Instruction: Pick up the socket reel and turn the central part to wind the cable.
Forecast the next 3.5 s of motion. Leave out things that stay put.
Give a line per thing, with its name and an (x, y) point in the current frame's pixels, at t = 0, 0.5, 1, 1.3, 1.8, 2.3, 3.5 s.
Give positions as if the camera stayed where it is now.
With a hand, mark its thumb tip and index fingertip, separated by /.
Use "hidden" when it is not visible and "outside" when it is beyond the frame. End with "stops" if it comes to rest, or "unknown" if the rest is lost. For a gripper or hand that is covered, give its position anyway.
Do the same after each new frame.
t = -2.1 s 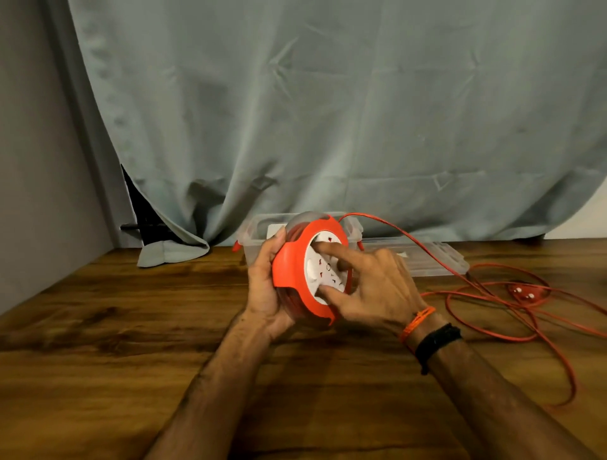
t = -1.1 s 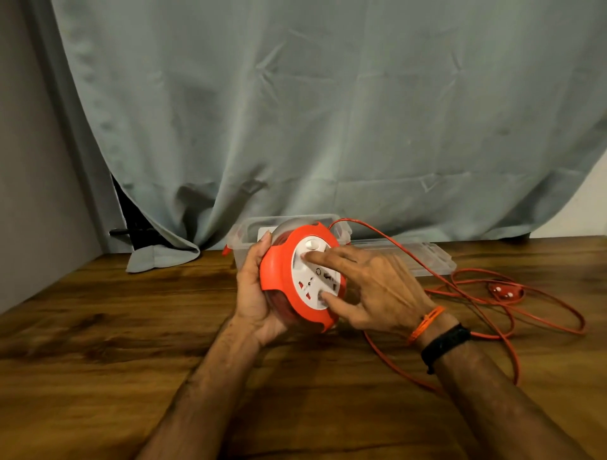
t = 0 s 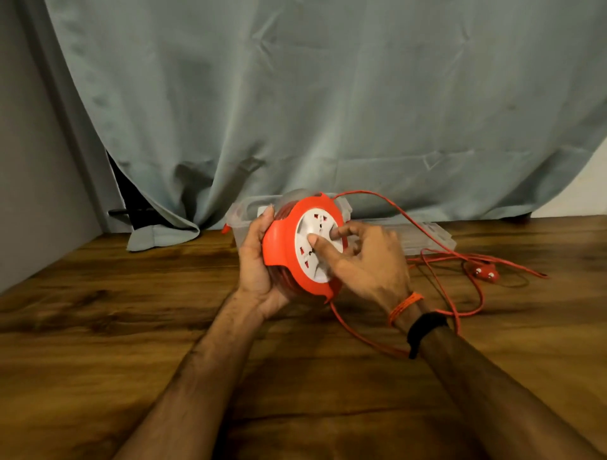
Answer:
right hand: (310, 234)/(331, 237) (314, 261)/(312, 223) (313, 226)/(332, 237) (314, 251)/(328, 222) (320, 261)/(318, 224) (317, 225)/(330, 242) (307, 234)/(330, 234)

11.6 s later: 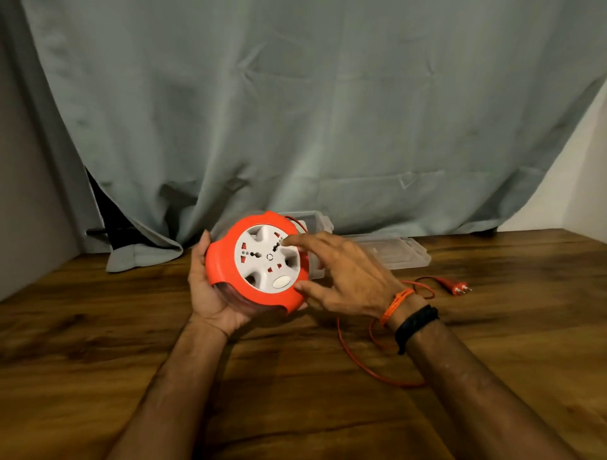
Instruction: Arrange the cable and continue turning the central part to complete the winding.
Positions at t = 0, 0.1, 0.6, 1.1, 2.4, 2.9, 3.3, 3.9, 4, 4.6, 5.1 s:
orange and white extension cord reel: (258, 263) (258, 263) (263, 265) (274, 269) (271, 262) (271, 264) (276, 263) (269, 263) (269, 264) (278, 267) (270, 262)
left hand: (214, 233)/(272, 231) (214, 233)/(275, 230) (231, 233)/(280, 235) (242, 237)/(290, 239) (236, 232)/(281, 230) (237, 231)/(284, 234) (240, 232)/(288, 233) (233, 230)/(282, 232) (233, 230)/(282, 233) (247, 235)/(291, 237) (233, 230)/(275, 228)
right hand: (295, 286)/(284, 239) (284, 285)/(270, 240) (258, 281)/(263, 233) (270, 250)/(287, 265) (278, 268)/(294, 240) (281, 289)/(268, 241) (281, 246)/(300, 250) (286, 289)/(271, 243) (284, 291)/(265, 244) (275, 255)/(302, 255) (281, 277)/(286, 236)

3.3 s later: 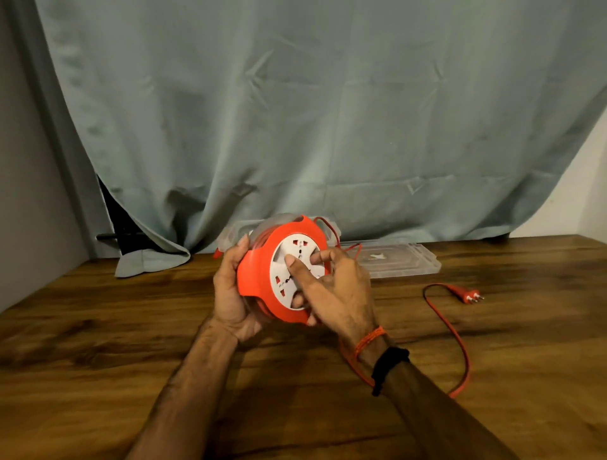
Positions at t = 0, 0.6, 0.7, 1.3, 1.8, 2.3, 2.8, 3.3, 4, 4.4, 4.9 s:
orange and white extension cord reel: (283, 269) (275, 270) (275, 271) (285, 274) (277, 269) (271, 267) (277, 265) (273, 259) (268, 266) (282, 270) (271, 266)
left hand: (246, 238)/(294, 239) (239, 236)/(288, 238) (239, 237)/(289, 239) (253, 242)/(297, 244) (239, 236)/(282, 234) (233, 231)/(283, 235) (246, 229)/(285, 231) (242, 229)/(283, 227) (234, 230)/(286, 232) (253, 236)/(295, 238) (234, 230)/(283, 232)
right hand: (287, 253)/(307, 257) (293, 297)/(277, 250) (291, 299)/(272, 250) (281, 262)/(309, 261) (287, 284)/(292, 242) (289, 295)/(262, 251) (278, 291)/(280, 238) (274, 258)/(296, 237) (289, 295)/(264, 252) (277, 264)/(308, 252) (283, 286)/(287, 244)

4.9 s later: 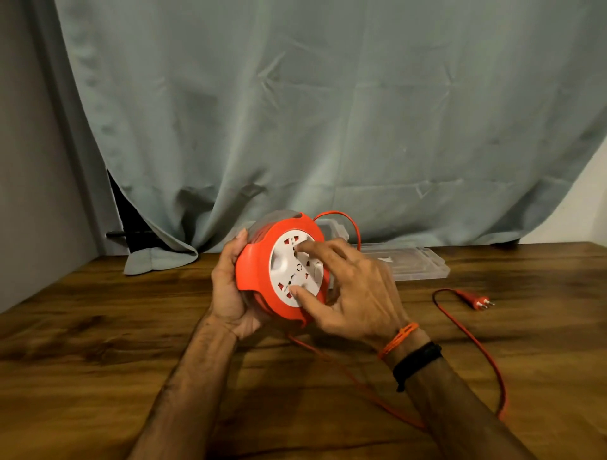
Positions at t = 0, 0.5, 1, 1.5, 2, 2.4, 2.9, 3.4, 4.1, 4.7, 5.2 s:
orange and white extension cord reel: (282, 267) (283, 271) (295, 275) (280, 269) (286, 277) (294, 270) (286, 268) (286, 274) (289, 276) (296, 277) (287, 274)
left hand: (246, 230)/(294, 233) (248, 230)/(300, 238) (276, 236)/(310, 241) (247, 231)/(294, 233) (255, 234)/(303, 241) (272, 231)/(315, 240) (256, 233)/(293, 234) (258, 235)/(302, 239) (261, 234)/(306, 242) (275, 238)/(316, 245) (262, 234)/(301, 237)
right hand: (294, 286)/(298, 245) (302, 298)/(276, 255) (290, 265)/(318, 259) (290, 284)/(301, 241) (298, 300)/(280, 251) (302, 247)/(317, 267) (294, 283)/(306, 251) (296, 302)/(289, 251) (293, 297)/(286, 241) (302, 258)/(307, 280) (294, 271)/(319, 250)

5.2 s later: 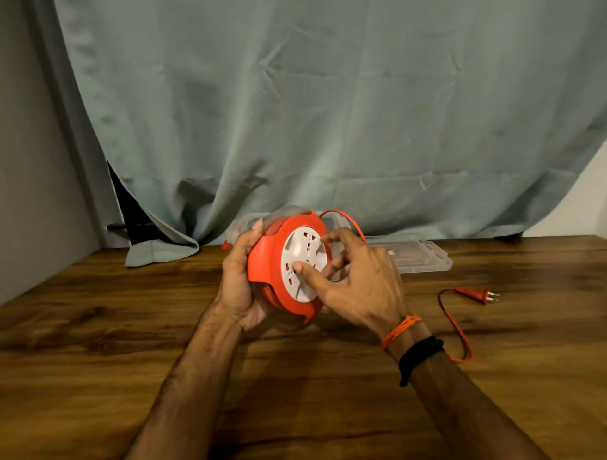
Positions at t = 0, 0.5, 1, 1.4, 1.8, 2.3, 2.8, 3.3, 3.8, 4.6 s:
orange and white extension cord reel: (289, 265) (291, 269) (297, 270) (297, 268) (293, 268) (291, 271) (299, 277) (296, 268) (289, 267) (296, 276)
left hand: (264, 224)/(304, 228) (260, 225)/(306, 233) (270, 228)/(313, 234) (272, 227)/(314, 235) (272, 226)/(307, 231) (262, 227)/(308, 235) (275, 230)/(319, 242) (273, 227)/(316, 235) (259, 225)/(305, 229) (268, 226)/(318, 238)
right hand: (296, 262)/(322, 241) (302, 298)/(289, 239) (295, 285)/(304, 239) (306, 245)/(309, 267) (304, 260)/(324, 244) (304, 296)/(291, 245) (310, 298)/(300, 250) (298, 251)/(313, 253) (307, 289)/(306, 232) (308, 295)/(287, 248)

